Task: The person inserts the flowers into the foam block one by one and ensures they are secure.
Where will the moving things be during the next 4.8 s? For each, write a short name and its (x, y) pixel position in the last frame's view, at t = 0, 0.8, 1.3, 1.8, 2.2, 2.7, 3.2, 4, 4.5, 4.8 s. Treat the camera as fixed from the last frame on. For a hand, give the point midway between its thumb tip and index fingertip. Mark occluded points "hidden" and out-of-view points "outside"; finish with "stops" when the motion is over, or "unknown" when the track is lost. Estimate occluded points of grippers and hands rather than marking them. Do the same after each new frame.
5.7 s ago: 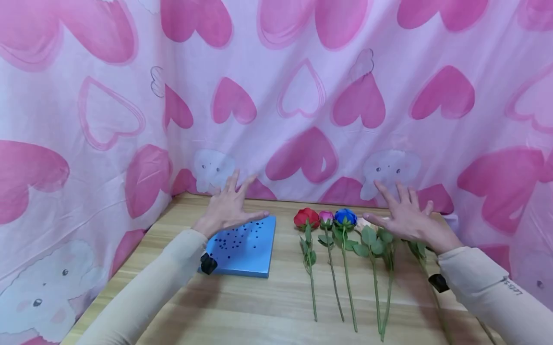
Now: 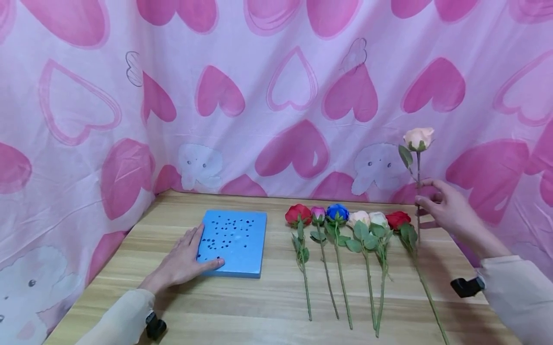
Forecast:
pale peach rose: (418, 187) (378, 158) (352, 153) (328, 152) (311, 151) (289, 152) (270, 154) (248, 159) (233, 165) (223, 167)
right hand: (417, 193) (373, 168) (348, 163) (324, 161) (306, 159) (284, 160) (266, 161) (243, 170) (228, 176) (219, 178)

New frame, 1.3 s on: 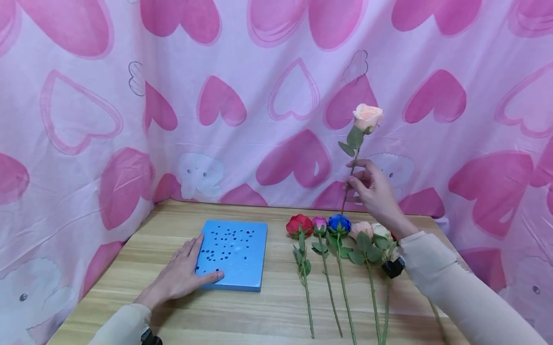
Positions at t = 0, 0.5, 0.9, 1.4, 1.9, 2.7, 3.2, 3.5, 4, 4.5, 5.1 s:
pale peach rose: (354, 162) (330, 161) (313, 159) (291, 160) (271, 163) (249, 168) (234, 174) (224, 176) (217, 179) stops
right hand: (350, 172) (326, 170) (308, 168) (286, 168) (267, 169) (244, 179) (229, 185) (219, 187) (212, 189) (212, 190) (211, 194)

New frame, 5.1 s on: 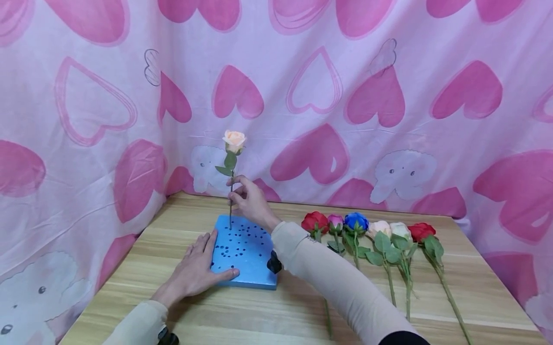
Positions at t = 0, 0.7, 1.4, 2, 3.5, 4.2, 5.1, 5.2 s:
right hand: (226, 191) (225, 193) (233, 190) (253, 182) (343, 170) (396, 175) (443, 192) (447, 194)

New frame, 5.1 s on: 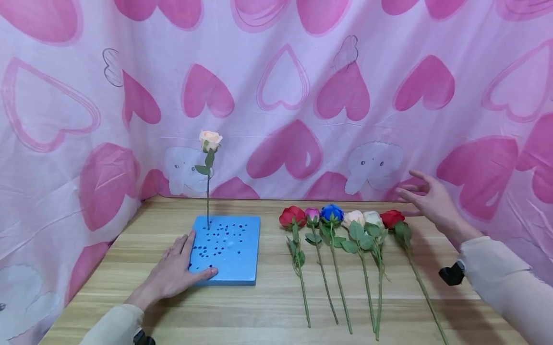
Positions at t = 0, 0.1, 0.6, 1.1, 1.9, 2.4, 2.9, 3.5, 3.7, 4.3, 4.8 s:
red rose: (416, 274) (416, 274) (416, 274) (416, 274) (416, 274) (417, 273) (416, 272) (417, 271) (417, 269) (423, 251) (417, 207)
right hand: (407, 180) (411, 181) (416, 206) (420, 230) (416, 253) (414, 261) (413, 268) (414, 270) (416, 267) (423, 241) (416, 206)

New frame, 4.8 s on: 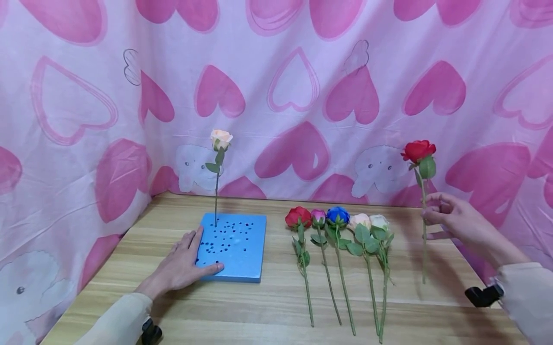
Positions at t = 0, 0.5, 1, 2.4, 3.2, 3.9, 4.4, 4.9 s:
red rose: (424, 211) (407, 185) (385, 171) (314, 154) (288, 156) (267, 159) (255, 162) (243, 165)
right hand: (424, 210) (407, 188) (383, 171) (312, 156) (286, 159) (265, 162) (252, 167) (240, 169)

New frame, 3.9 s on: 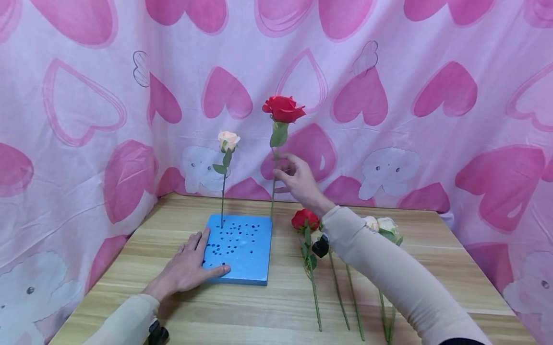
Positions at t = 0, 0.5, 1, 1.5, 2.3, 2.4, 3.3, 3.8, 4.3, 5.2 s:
red rose: (275, 161) (263, 164) (251, 166) (245, 168) (238, 170) (238, 170) (237, 173) (236, 175) (238, 175) (252, 176)
right hand: (272, 164) (259, 168) (247, 171) (241, 172) (234, 176) (234, 176) (232, 181) (232, 185) (237, 190) (246, 193)

